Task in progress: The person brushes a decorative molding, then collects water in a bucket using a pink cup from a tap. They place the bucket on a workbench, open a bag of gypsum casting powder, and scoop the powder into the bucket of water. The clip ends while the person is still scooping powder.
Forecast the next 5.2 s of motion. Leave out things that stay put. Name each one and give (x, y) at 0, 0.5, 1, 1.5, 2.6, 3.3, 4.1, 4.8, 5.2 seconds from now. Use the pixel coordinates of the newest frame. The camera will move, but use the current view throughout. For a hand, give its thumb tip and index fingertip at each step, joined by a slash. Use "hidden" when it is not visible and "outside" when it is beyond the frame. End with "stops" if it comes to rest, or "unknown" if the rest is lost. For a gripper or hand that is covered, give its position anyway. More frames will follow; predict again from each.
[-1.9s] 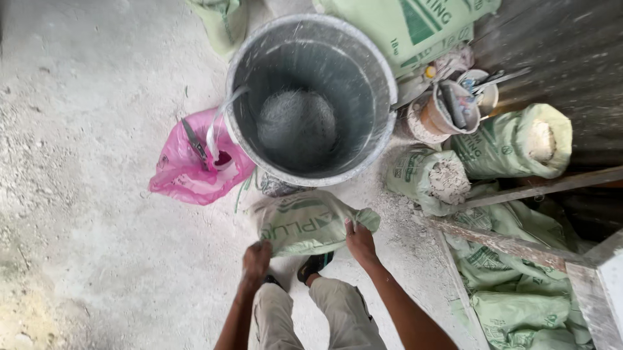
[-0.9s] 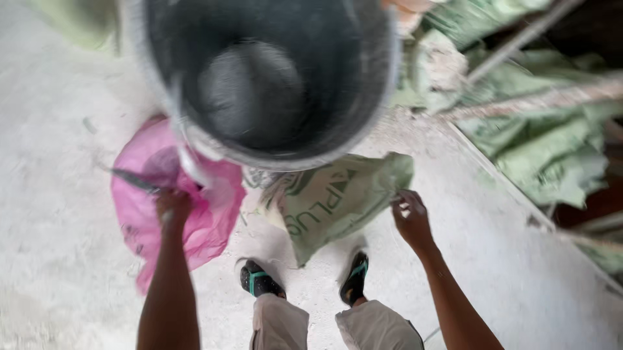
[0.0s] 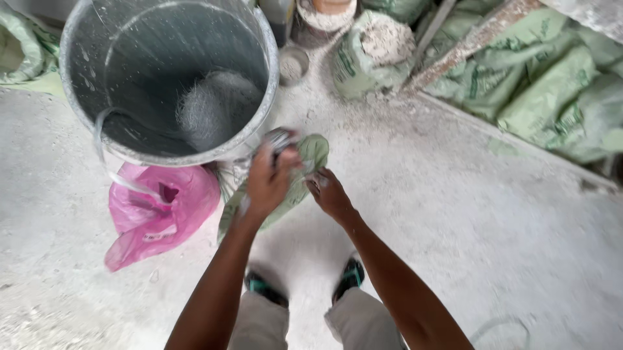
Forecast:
green gypsum powder bag: (292, 185) (284, 191) (285, 189) (289, 192) (285, 192) (282, 168) (277, 159) (285, 183) (281, 177)
black-handled knife: (279, 144) (352, 112) (326, 88) (326, 131) (314, 135) (269, 156) (290, 172) (310, 170) (317, 187)
left hand: (288, 152)/(293, 142) (346, 125)/(348, 108) (329, 102)/(313, 74) (329, 136)/(311, 108) (321, 151)/(302, 117) (263, 169)/(257, 165) (288, 184)/(285, 169) (286, 171)/(296, 161) (308, 189)/(304, 180)
right hand: (307, 183)/(308, 179) (307, 166)/(307, 158) (301, 155)/(302, 152) (313, 161)/(311, 151) (310, 163)/(305, 160) (299, 146)/(307, 133) (312, 155)/(313, 155) (336, 172)/(332, 176) (355, 185)/(352, 191)

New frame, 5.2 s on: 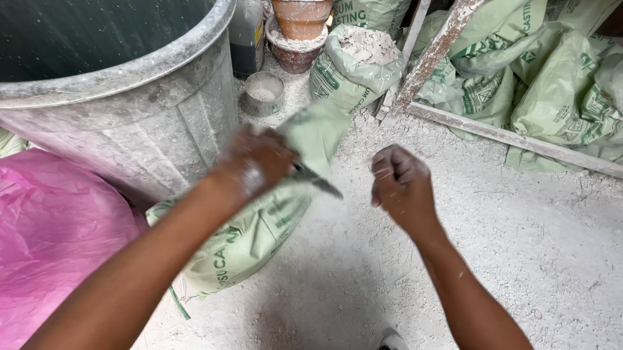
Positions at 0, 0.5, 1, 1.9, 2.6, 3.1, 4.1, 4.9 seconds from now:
black-handled knife: (310, 177) (147, 130) outside outside outside outside hidden hidden
left hand: (294, 178)/(287, 170) (137, 163)/(140, 150) outside outside outside unknown
right hand: (373, 159)/(369, 174) (378, 119)/(374, 146) (266, 164)/(269, 185) (204, 293)/(195, 345) unknown

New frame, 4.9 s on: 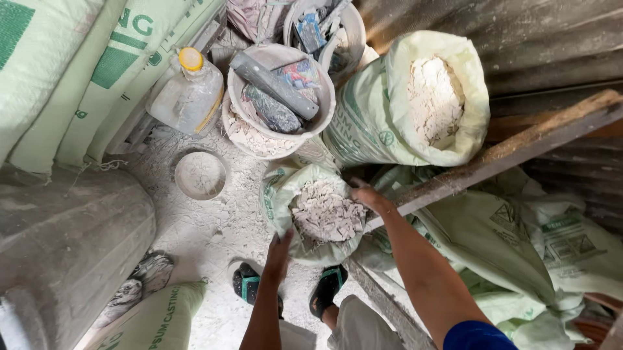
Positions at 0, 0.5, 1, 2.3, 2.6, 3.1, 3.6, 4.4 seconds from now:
small green sack of plaster chunks: (316, 212) (331, 212) (315, 213) (309, 208) stops
round plaster piece: hidden hidden hidden (338, 207) (307, 218) (307, 218) (307, 218) hidden
left hand: (301, 206)/(299, 206) (306, 234)/(293, 231) (281, 213)/(266, 214) (289, 236)/(274, 231) (297, 270)/(275, 255) outside outside unknown
right hand: (339, 187)/(340, 172) (369, 162)/(377, 148) (325, 191)/(334, 165) (347, 207)/(344, 201) (341, 256)/(349, 239) outside outside outside

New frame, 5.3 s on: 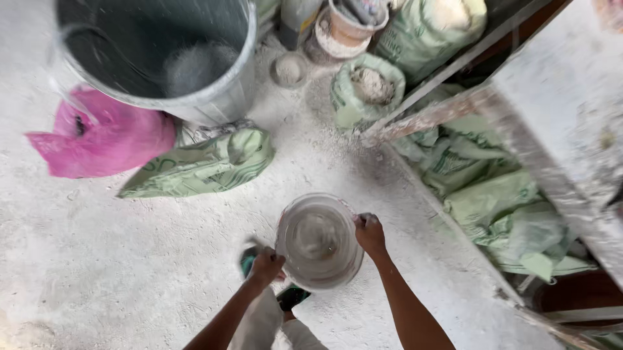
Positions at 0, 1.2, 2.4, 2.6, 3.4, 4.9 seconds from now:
green gypsum powder bag: (204, 167) (195, 170) (222, 162) (234, 166) (227, 170) (231, 162)
plaster-coated orange bucket: (319, 241) (290, 206) stops
left hand: (284, 254)/(281, 259) (237, 152)/(227, 152) (231, 120)/(227, 105) (255, 113)/(245, 101) (245, 153)/(247, 133) (211, 149)/(208, 144)
right hand: (353, 211)/(356, 214) (242, 165)/(242, 167) (272, 172)/(283, 162) (309, 165)/(305, 158) (283, 128)/(287, 131) (265, 147)/(273, 146)

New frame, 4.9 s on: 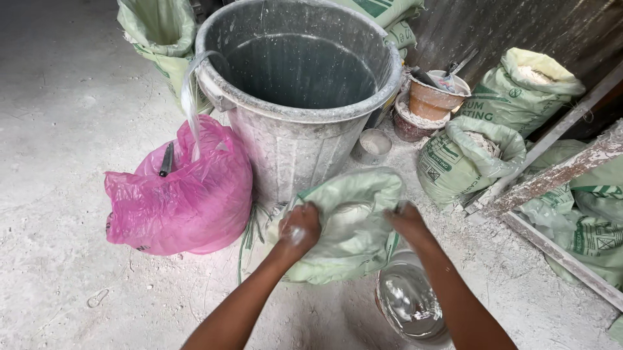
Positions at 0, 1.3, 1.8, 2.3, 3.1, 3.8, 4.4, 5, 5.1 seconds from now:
green gypsum powder bag: (341, 228) (333, 235) (342, 230) (329, 236) (346, 240) (344, 237) (348, 241) (346, 247) (343, 248)
left hand: (318, 211)/(309, 209) (282, 246)/(291, 256) (327, 225)/(317, 210) (285, 169)/(282, 186) (297, 245)/(291, 215) (294, 233)/(289, 210) (302, 236)/(305, 215) (302, 243)/(300, 223) (301, 243)/(300, 224)
right hand: (381, 210)/(384, 212) (389, 177)/(382, 185) (383, 212)/(383, 221) (409, 231)/(399, 232) (345, 224)/(359, 218) (329, 232)/(341, 226) (342, 227)/(348, 242) (332, 247)/(328, 254) (337, 240)/(331, 246)

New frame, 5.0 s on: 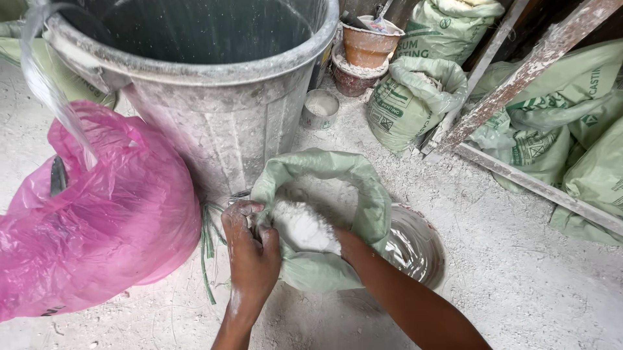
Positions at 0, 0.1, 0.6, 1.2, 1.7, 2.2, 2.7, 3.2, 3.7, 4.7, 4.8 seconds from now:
left hand: (268, 230)/(259, 207) (267, 231)/(260, 208) (282, 220)/(257, 198) (365, 255)/(355, 235) (359, 279)/(339, 239) (329, 246)/(314, 220) (289, 211)/(270, 182) (290, 215)/(267, 194) (357, 244)/(354, 222) (294, 223)/(263, 199) (294, 228)/(260, 199)
right hand: (301, 222)/(299, 232) (304, 214)/(300, 222) (314, 189)/(299, 191) (405, 197)/(385, 201) (396, 229)/(386, 236) (316, 199)/(312, 193) (291, 207)/(293, 198) (296, 207)/(292, 201) (395, 196)/(379, 194) (325, 202)/(319, 192) (295, 199)/(293, 190)

